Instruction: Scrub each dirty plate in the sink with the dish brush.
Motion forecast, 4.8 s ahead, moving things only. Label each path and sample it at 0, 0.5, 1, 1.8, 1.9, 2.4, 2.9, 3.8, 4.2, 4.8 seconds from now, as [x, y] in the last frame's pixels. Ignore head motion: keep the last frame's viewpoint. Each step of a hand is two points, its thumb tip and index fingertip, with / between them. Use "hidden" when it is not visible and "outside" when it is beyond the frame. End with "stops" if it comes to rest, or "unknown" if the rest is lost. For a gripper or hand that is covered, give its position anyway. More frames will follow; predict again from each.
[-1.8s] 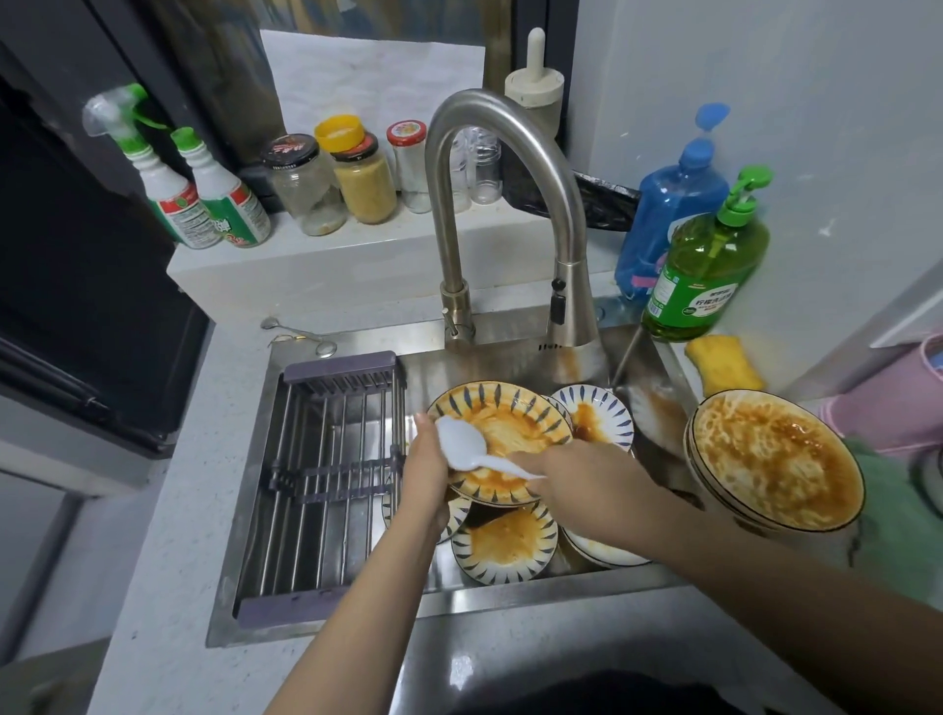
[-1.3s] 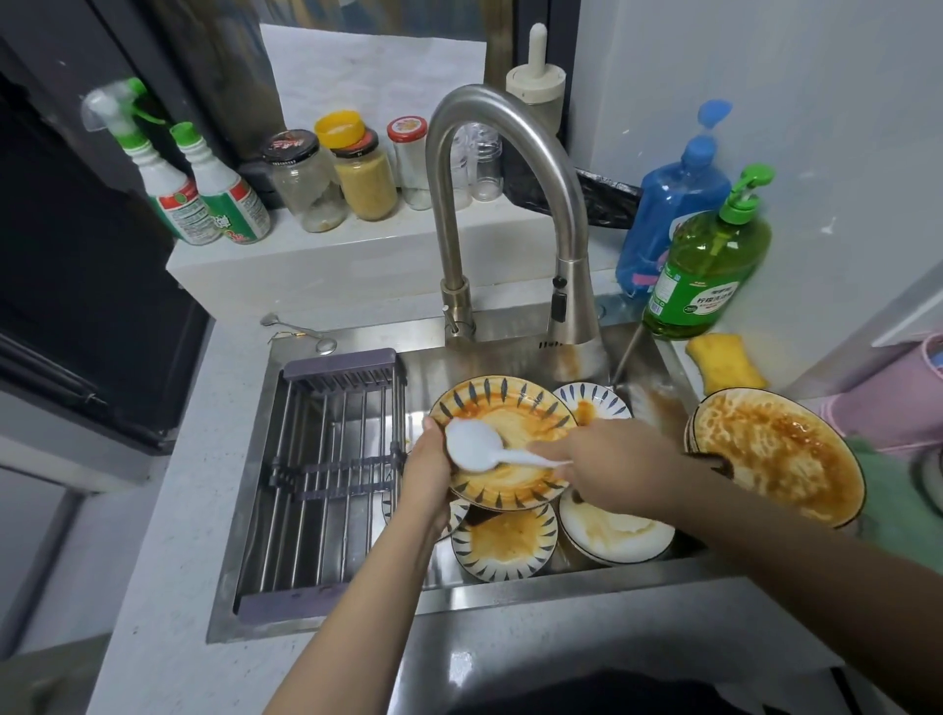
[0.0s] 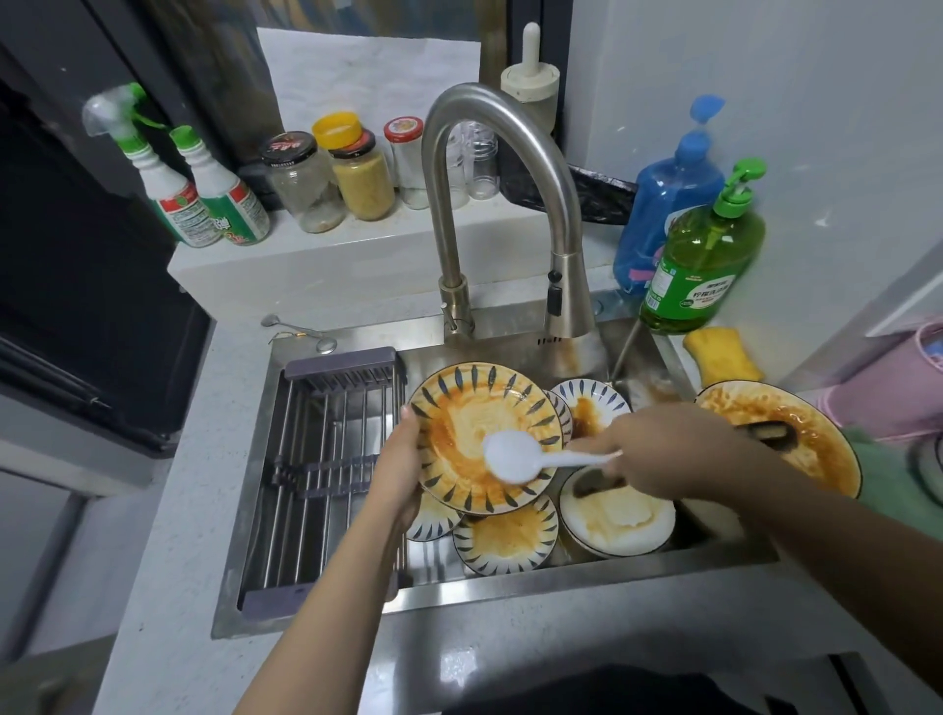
white dish brush: [586, 458] [597, 443] [578, 449] [584, 419] [575, 415] [540, 450] [567, 407] [543, 431] [519, 425] [551, 424]
dark-striped plate with orange sauce: [483, 438] [480, 453] [494, 462] [524, 443] [507, 447] [494, 457] [492, 453] [481, 447] [493, 443] [486, 446]
left hand: [410, 400]/[452, 416] [407, 412]/[441, 427] [424, 444]/[465, 454] [507, 485]/[517, 464] [506, 488]/[498, 469] [499, 480]/[489, 448] [500, 479]/[490, 452] [488, 473]/[485, 443] [497, 472]/[491, 445] [489, 472]/[482, 439]
right hand: [597, 446]/[554, 438] [610, 433]/[572, 418] [559, 439]/[556, 459] [562, 414]/[557, 418] [579, 419]/[572, 403] [574, 474]/[540, 438] [590, 416]/[561, 378] [565, 429]/[538, 396] [536, 420]/[506, 397] [574, 421]/[548, 403]

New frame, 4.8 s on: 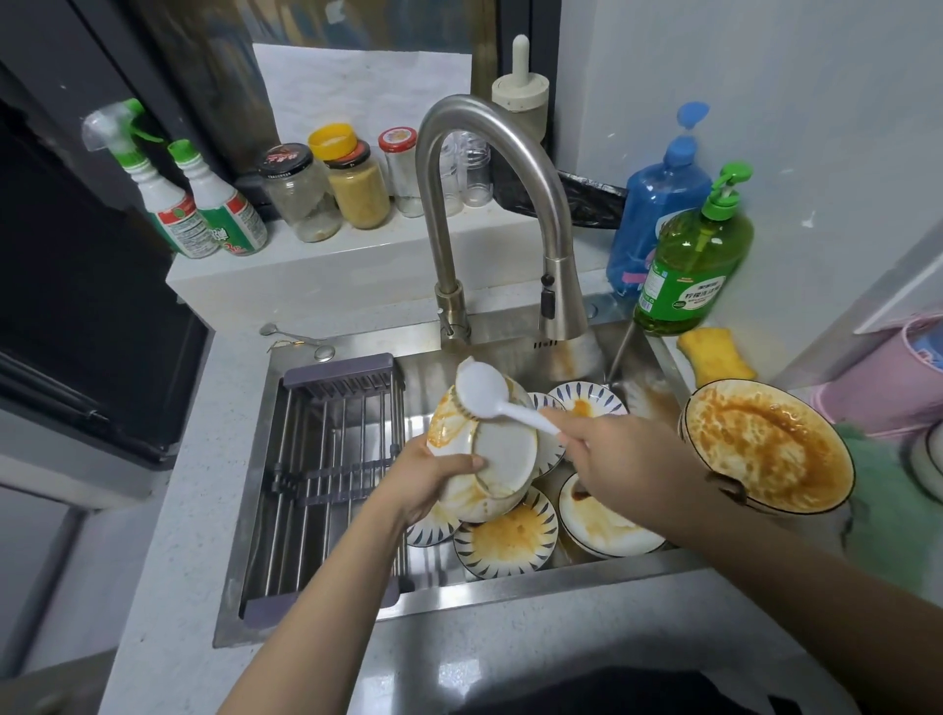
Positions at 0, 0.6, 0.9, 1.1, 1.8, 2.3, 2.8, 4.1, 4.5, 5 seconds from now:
white dish brush: [547, 425] [579, 420] [564, 422] [554, 420] [554, 392] [534, 405] [575, 420] [596, 427] [599, 453] [547, 454]
dark-striped plate with orange sauce: [483, 448] [467, 441] [486, 445] [487, 466] [465, 446] [457, 453] [445, 450] [459, 454] [450, 438] [439, 412]
left hand: [486, 474]/[480, 442] [463, 461]/[461, 432] [484, 468]/[484, 440] [478, 470]/[480, 449] [465, 471]/[458, 457] [463, 468]/[450, 453] [441, 460]/[435, 440] [434, 448]/[447, 433] [431, 435]/[440, 422] [447, 412]/[446, 402]
right hand: [569, 421]/[544, 404] [577, 427]/[567, 400] [529, 446]/[538, 396] [534, 453]/[524, 395] [560, 387]/[552, 384] [549, 403]/[535, 400] [579, 412]/[564, 419] [599, 420]/[570, 401] [604, 447]/[572, 427] [565, 452]/[541, 413]

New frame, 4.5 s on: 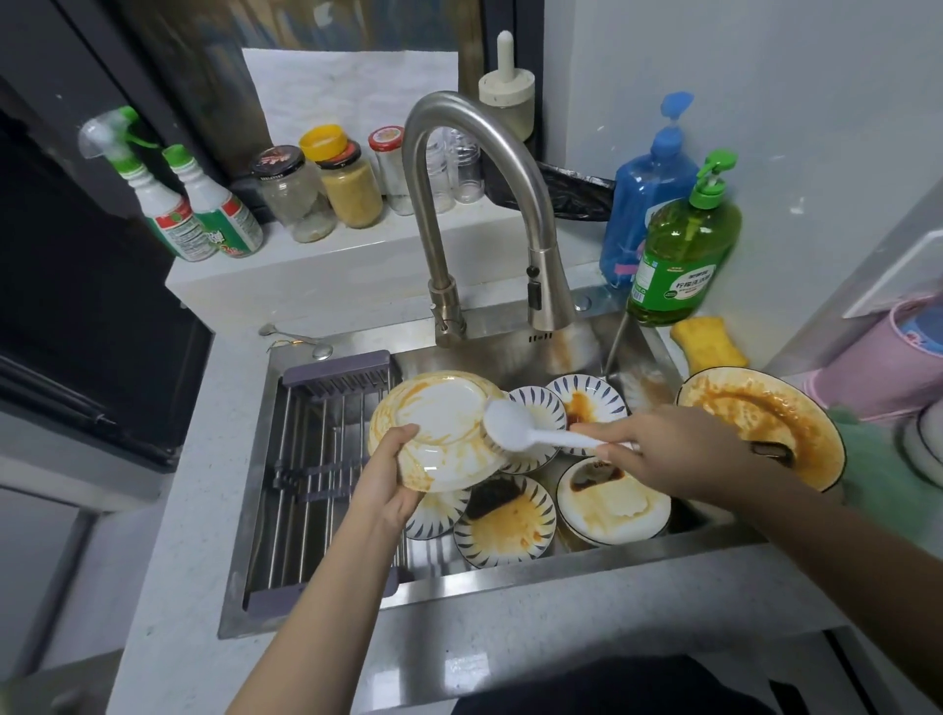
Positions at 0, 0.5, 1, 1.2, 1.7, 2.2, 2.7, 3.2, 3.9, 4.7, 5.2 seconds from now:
white dish brush: [586, 441] [535, 443] [554, 429] [545, 444] [569, 434] [593, 426] [567, 427] [543, 432] [658, 455] [871, 414] [856, 426]
dark-striped plate with orange sauce: [442, 431] [431, 406] [436, 409] [437, 413] [438, 404] [449, 418] [467, 434] [481, 435] [559, 435] [749, 420] [754, 427]
left hand: [424, 428]/[433, 416] [439, 405]/[438, 395] [439, 406]/[442, 397] [438, 409]/[440, 402] [431, 407]/[436, 395] [428, 428]/[436, 413] [460, 448]/[467, 426] [470, 445]/[476, 424] [562, 441]/[558, 421] [704, 443]/[772, 427] [728, 457]/[775, 434]
right hand: [591, 435]/[560, 415] [552, 440]/[529, 402] [574, 444]/[549, 404] [566, 465]/[546, 424] [579, 432]/[558, 396] [597, 424]/[571, 398] [576, 421]/[556, 404] [563, 426]/[541, 412] [662, 449]/[638, 424] [888, 435]/[870, 407] [874, 442]/[855, 417]

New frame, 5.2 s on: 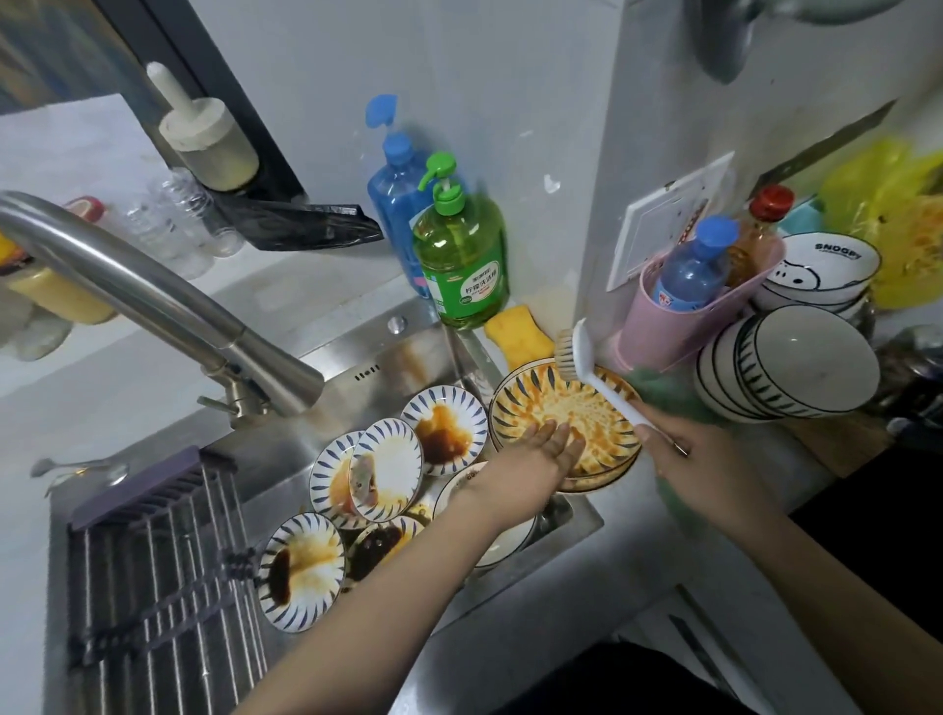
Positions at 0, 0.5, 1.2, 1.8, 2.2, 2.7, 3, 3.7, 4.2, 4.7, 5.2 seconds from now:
white dish brush: [626, 410] [601, 431] [463, 485] [454, 482] [444, 475] [413, 501] [371, 535] [289, 603] [278, 595] [226, 595] [251, 650]
white plate with blue-striped rim: [386, 469] [386, 469] [375, 463] [386, 468] [374, 475] [311, 510] [290, 532] [263, 559] [219, 588] [220, 583] [211, 567]
left hand: [542, 463]/[580, 424] [576, 487]/[574, 435] [391, 500]/[393, 501] [408, 499]/[411, 500] [392, 517]/[400, 511] [265, 520]/[264, 528] [216, 527]/[238, 533] [171, 573]/[227, 554] [108, 599]/[176, 568] [95, 595]/[168, 563] [109, 584]/[159, 558]
right hand: [640, 425]/[627, 398] [611, 443]/[599, 414] [463, 491]/[457, 467] [452, 486]/[451, 468] [446, 482]/[441, 463] [416, 509]/[412, 490] [368, 537]/[361, 517] [299, 576]/[295, 572] [280, 583]/[261, 569] [249, 585]/[213, 558] [260, 621]/[229, 600]

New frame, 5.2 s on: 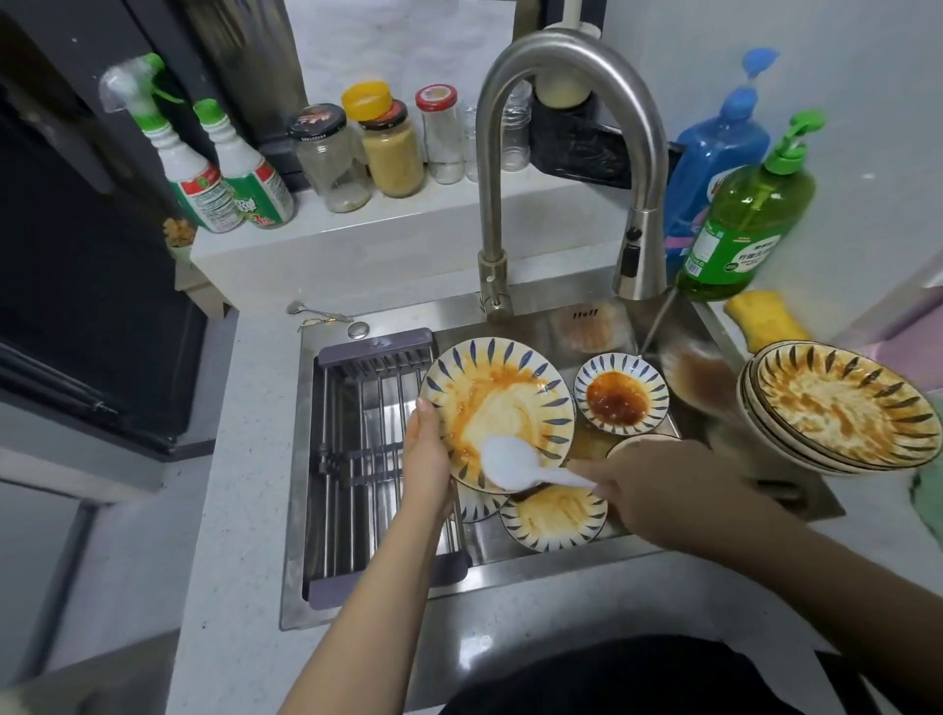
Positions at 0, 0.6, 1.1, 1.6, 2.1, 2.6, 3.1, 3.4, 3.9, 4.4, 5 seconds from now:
white dish brush: [576, 479] [579, 418] [544, 417] [577, 392] [597, 435] [534, 435] [569, 426] [566, 423] [598, 434] [607, 411] [613, 397]
white plate with blue-striped rim: [497, 414] [513, 430] [531, 435] [522, 427] [497, 414] [519, 401] [520, 412] [517, 414] [501, 407] [520, 445] [538, 431]
left hand: [427, 395]/[448, 394] [438, 395]/[466, 407] [457, 396]/[484, 407] [452, 387]/[481, 401] [430, 378]/[461, 389] [437, 374]/[472, 387] [444, 378]/[471, 386] [443, 378]/[467, 389] [430, 380]/[465, 388] [445, 418]/[488, 434] [537, 480]/[559, 437]
right hand: [597, 456]/[553, 435] [619, 417]/[569, 391] [572, 409]/[533, 382] [606, 401]/[567, 357] [613, 415]/[579, 408] [547, 429]/[517, 407] [587, 414]/[549, 405] [580, 419]/[541, 407] [598, 425]/[559, 410] [585, 422]/[588, 443] [581, 401]/[583, 422]

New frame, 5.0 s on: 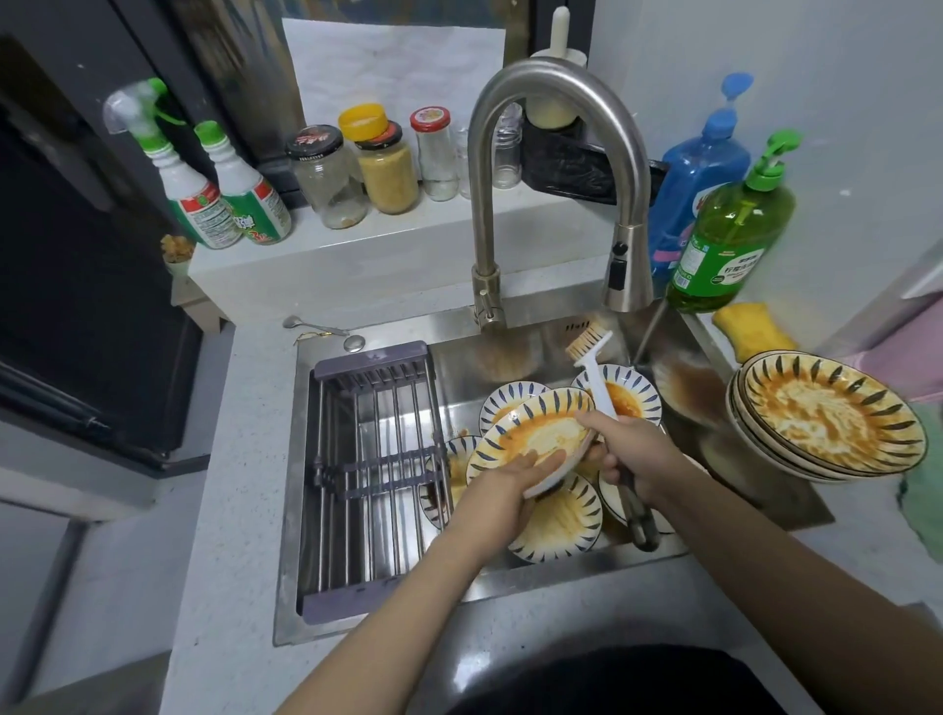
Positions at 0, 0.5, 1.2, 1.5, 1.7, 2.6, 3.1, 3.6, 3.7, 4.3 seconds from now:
white dish brush: [606, 407] [600, 417] [588, 407] [592, 406] [555, 429] [579, 396] [591, 389] [581, 413] [581, 412] [562, 405]
white plate with blue-striped rim: [532, 441] [511, 454] [499, 449] [499, 445] [495, 439] [482, 427] [475, 418] [498, 429] [502, 437] [478, 435]
left hand: [532, 490]/[553, 447] [517, 473]/[507, 445] [507, 472]/[497, 447] [505, 468]/[496, 442] [502, 465]/[493, 434] [483, 460]/[478, 428] [472, 448]/[470, 413] [498, 458]/[497, 432] [488, 457]/[489, 437] [481, 453]/[472, 432]
right hand: [574, 411]/[576, 431] [614, 422]/[587, 392] [606, 409]/[578, 380] [606, 409]/[583, 386] [583, 456]/[561, 418] [592, 398]/[562, 384] [600, 392]/[576, 376] [542, 428]/[559, 408] [545, 436]/[559, 410] [583, 404]/[560, 386]

